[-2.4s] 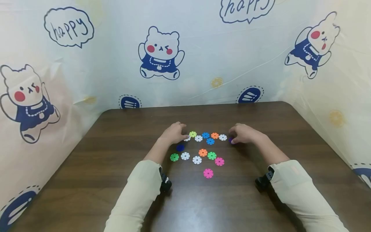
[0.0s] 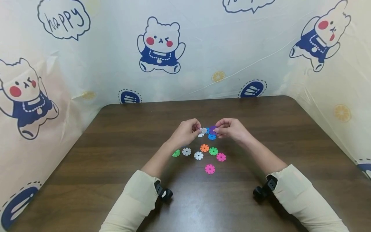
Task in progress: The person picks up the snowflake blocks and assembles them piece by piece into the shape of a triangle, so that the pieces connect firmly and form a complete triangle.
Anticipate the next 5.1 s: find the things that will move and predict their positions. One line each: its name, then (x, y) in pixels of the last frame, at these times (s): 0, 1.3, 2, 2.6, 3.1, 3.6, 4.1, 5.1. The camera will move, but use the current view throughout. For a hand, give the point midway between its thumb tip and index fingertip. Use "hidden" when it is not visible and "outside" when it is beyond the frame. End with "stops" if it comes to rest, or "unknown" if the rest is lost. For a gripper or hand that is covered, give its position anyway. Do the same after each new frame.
white snowflake block: (203, 131) (204, 133) (200, 129) (198, 126) (197, 125) (197, 125) (196, 126) (200, 130)
purple snowflake block: (213, 130) (210, 134) (207, 129) (205, 125) (204, 125) (203, 124) (203, 125) (207, 129)
white snowflake block: (224, 133) (224, 133) (224, 133) (224, 133) (224, 132) (225, 131) (223, 127) (216, 128)
left hand: (196, 132) (197, 134) (193, 131) (191, 128) (190, 128) (189, 127) (189, 128) (193, 132)
right hand: (210, 129) (206, 132) (212, 127) (220, 129) (220, 132) (222, 130) (221, 127) (214, 127)

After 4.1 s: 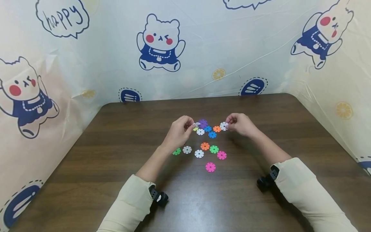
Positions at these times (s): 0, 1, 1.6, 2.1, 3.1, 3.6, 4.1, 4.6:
white snowflake block: (224, 126) (217, 126) (214, 128) (213, 125) (205, 121) stops
right hand: (221, 126) (214, 126) (211, 126) (210, 125) (213, 127) (213, 128) (214, 127) (218, 125)

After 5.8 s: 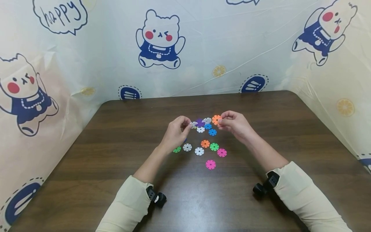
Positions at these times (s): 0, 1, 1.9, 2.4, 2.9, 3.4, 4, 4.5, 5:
white snowflake block: (194, 124) (192, 124) (188, 122) (184, 120) (183, 120) (184, 121) (185, 123) (187, 125) (190, 128)
purple snowflake block: (200, 122) (198, 124) (195, 120) (190, 119) (189, 119) (190, 119) (191, 121) (193, 124) (196, 127)
white snowflake block: (207, 121) (205, 124) (201, 119) (196, 116) (196, 117) (197, 117) (197, 119) (200, 123) (203, 126)
orange snowflake block: (216, 120) (212, 123) (208, 118) (204, 115) (203, 116) (204, 116) (204, 117) (207, 121) (211, 126)
pink snowflake block: (222, 153) (222, 153) (222, 153) (222, 153) (221, 153) (222, 153) (221, 142) (221, 129) (221, 125)
left hand: (186, 126) (184, 126) (181, 123) (176, 121) (176, 121) (176, 122) (177, 123) (179, 126) (182, 129)
right hand: (214, 119) (209, 123) (211, 128) (216, 145) (217, 153) (219, 153) (218, 141) (219, 129) (218, 126)

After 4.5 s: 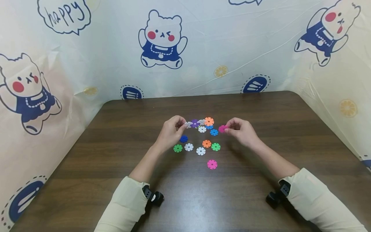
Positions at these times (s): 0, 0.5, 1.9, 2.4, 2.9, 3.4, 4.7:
white snowflake block: (188, 125) (192, 128) (190, 129) (191, 128) (189, 126) (185, 124) (187, 97)
purple snowflake block: (195, 124) (197, 127) (197, 129) (197, 127) (196, 126) (192, 124) (192, 102)
white snowflake block: (202, 122) (204, 126) (204, 128) (204, 125) (202, 125) (199, 123) (197, 108)
orange snowflake block: (209, 121) (212, 126) (211, 128) (212, 125) (210, 125) (207, 124) (202, 114)
pink snowflake block: (223, 129) (222, 125) (219, 127) (219, 125) (218, 124) (215, 124) (207, 119)
left hand: (181, 125) (184, 129) (184, 130) (184, 129) (183, 128) (180, 124) (198, 118)
right hand: (221, 129) (220, 126) (215, 127) (212, 127) (212, 126) (213, 126) (203, 122)

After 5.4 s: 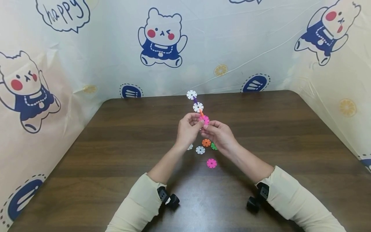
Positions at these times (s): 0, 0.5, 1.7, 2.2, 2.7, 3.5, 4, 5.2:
white snowflake block: (191, 95) (175, 94) (170, 93) (172, 94) (175, 96) (190, 105) (194, 107) (195, 109)
purple snowflake block: (195, 101) (179, 99) (173, 98) (175, 99) (178, 101) (192, 111) (196, 113) (197, 114)
white snowflake block: (198, 107) (183, 105) (177, 104) (178, 105) (181, 107) (194, 116) (198, 118) (198, 120)
orange snowflake block: (201, 113) (187, 112) (180, 110) (181, 111) (184, 113) (196, 122) (199, 124) (199, 126)
pink snowflake block: (204, 121) (191, 117) (184, 116) (185, 117) (187, 119) (197, 129) (200, 131) (201, 133)
green snowflake block: (214, 146) (214, 146) (214, 146) (215, 146) (216, 147) (210, 129) (210, 129) (208, 131)
left hand: (197, 118) (184, 117) (176, 115) (177, 116) (180, 118) (191, 128) (194, 130) (195, 131)
right hand: (199, 125) (204, 132) (210, 146) (210, 147) (211, 146) (208, 129) (207, 128) (205, 132)

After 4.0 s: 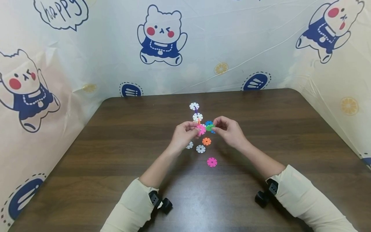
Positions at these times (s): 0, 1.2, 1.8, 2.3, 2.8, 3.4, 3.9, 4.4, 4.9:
white snowflake block: (194, 106) (196, 107) (197, 112) (194, 109) (188, 107) stops
purple snowflake block: (196, 111) (197, 113) (198, 117) (195, 114) (189, 111) stops
white snowflake block: (198, 117) (198, 119) (199, 122) (196, 118) (190, 116) stops
orange snowflake block: (199, 122) (200, 125) (200, 126) (196, 124) (191, 121) stops
pink snowflake block: (201, 130) (201, 132) (201, 133) (198, 130) (192, 127) stops
green snowflake block: (210, 128) (208, 130) (208, 130) (205, 128) (199, 124) stops
left hand: (194, 129) (195, 130) (196, 132) (192, 129) (186, 125) stops

